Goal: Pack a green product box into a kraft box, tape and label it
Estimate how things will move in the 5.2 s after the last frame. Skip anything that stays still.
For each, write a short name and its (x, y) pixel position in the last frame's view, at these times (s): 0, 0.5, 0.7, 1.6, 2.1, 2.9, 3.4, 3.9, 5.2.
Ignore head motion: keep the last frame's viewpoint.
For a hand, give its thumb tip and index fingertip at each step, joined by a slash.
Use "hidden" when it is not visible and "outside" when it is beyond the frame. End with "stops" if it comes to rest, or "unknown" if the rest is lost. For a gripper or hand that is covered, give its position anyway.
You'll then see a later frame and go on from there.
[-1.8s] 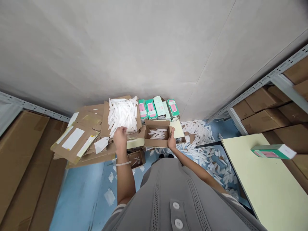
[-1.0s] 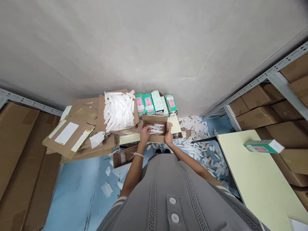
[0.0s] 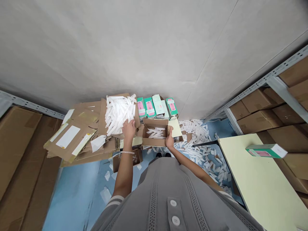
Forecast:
small kraft cardboard box: (155, 132) (155, 132) (155, 132) (155, 131) (154, 132) (158, 138) (205, 165) (269, 200) (293, 194)
handful of white paper strips: hidden (127, 123) (127, 125) (157, 132) hidden hidden hidden hidden hidden
left hand: (134, 123)/(134, 120) (129, 125)/(131, 126) (130, 126)/(132, 126) (162, 135)/(160, 138) unknown
right hand: (169, 137)/(173, 129) (169, 137)/(173, 129) (169, 137)/(173, 129) (168, 137)/(174, 129) (169, 138)/(173, 129) (173, 142)/(178, 135) (220, 174)/(226, 165) (277, 225)/(292, 230) unknown

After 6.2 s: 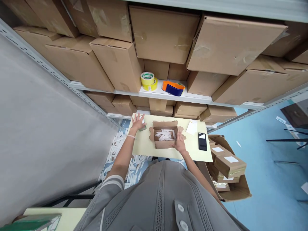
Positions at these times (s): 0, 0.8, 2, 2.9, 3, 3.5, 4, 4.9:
small kraft cardboard box: (165, 135) (165, 134) (167, 127) (167, 127) (167, 127) (167, 127) (167, 127) (169, 132)
green product box: (141, 124) (138, 129) (173, 136) (166, 129) (166, 130) stops
left hand: (146, 124)/(144, 115) (136, 129)/(130, 124) (167, 140)/(159, 128) (158, 134)/(153, 129) (159, 134)/(154, 129) (160, 135)/(156, 130) (152, 139)/(147, 133) (165, 149)/(158, 138)
right hand: (170, 144)/(178, 130) (170, 143)/(178, 130) (183, 137)/(181, 135) (177, 131)/(177, 127) (176, 133)/(178, 128) (175, 135)/(177, 130) (187, 136)/(189, 132) (174, 140)/(174, 136)

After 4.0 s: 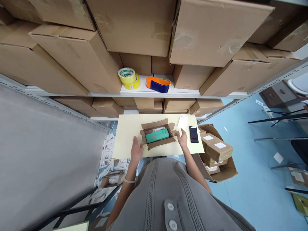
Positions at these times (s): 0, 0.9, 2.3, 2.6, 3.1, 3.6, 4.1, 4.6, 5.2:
left hand: (143, 142)/(136, 136) (157, 150)/(149, 139) (148, 138)/(146, 136) (148, 138)/(144, 133) (148, 135)/(146, 123) (147, 141)/(150, 134) (147, 138)/(150, 131) (159, 141)/(160, 131) (158, 141)/(159, 131)
right hand: (178, 133)/(180, 128) (166, 139)/(165, 135) (166, 131)/(166, 127) (166, 131)/(165, 126) (166, 130)/(171, 121) (167, 132)/(166, 125) (166, 134)/(167, 127) (168, 131)/(169, 124) (155, 85)/(160, 83)

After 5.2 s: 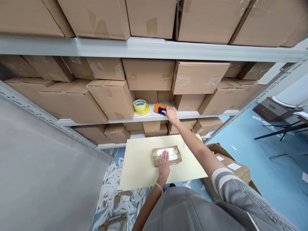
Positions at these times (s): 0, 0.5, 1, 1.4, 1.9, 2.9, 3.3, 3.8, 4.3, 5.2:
orange and blue tape dispenser: (163, 110) (175, 126) (172, 150) (172, 150) (172, 151) (162, 151) (162, 152) (162, 152) (162, 152) (165, 151)
left hand: (168, 163)/(168, 151) (167, 163)/(168, 151) (171, 161)/(169, 152) (166, 148)/(167, 148) (168, 150)/(168, 149) (149, 155)/(147, 156) (152, 154)/(151, 156) (153, 155)/(151, 157) (151, 153)/(151, 154) (155, 149)/(156, 149)
right hand: (162, 110)/(165, 108) (180, 116)/(180, 126) (178, 140)/(178, 148) (179, 141)/(178, 148) (178, 142)/(179, 149) (166, 143)/(169, 148) stops

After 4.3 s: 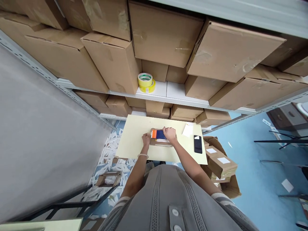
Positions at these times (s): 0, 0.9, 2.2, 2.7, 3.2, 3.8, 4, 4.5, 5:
orange and blue tape dispenser: (159, 134) (162, 134) (182, 135) (184, 140) (186, 146) (186, 102) (176, 93) (170, 92) (172, 91)
left hand: (149, 132)/(149, 133) (153, 130)/(154, 130) stops
right hand: (164, 128)/(166, 132) (166, 127)/(168, 132) (183, 130)/(183, 132) unknown

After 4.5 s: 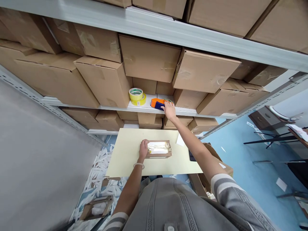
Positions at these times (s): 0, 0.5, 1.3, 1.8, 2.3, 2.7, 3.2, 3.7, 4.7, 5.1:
small kraft cardboard box: (159, 149) (158, 149) (158, 148) (158, 149) (158, 160) (157, 164) (161, 148) (159, 146) (159, 156) (160, 154)
right hand: (161, 106)/(162, 105) (163, 109)/(167, 105) (170, 138)/(165, 142) (169, 140)/(165, 144) (173, 155)/(165, 158) (170, 161)/(166, 160) (177, 152)/(173, 145) (189, 143)/(178, 140) (179, 158)/(174, 159) (181, 149)/(183, 142)

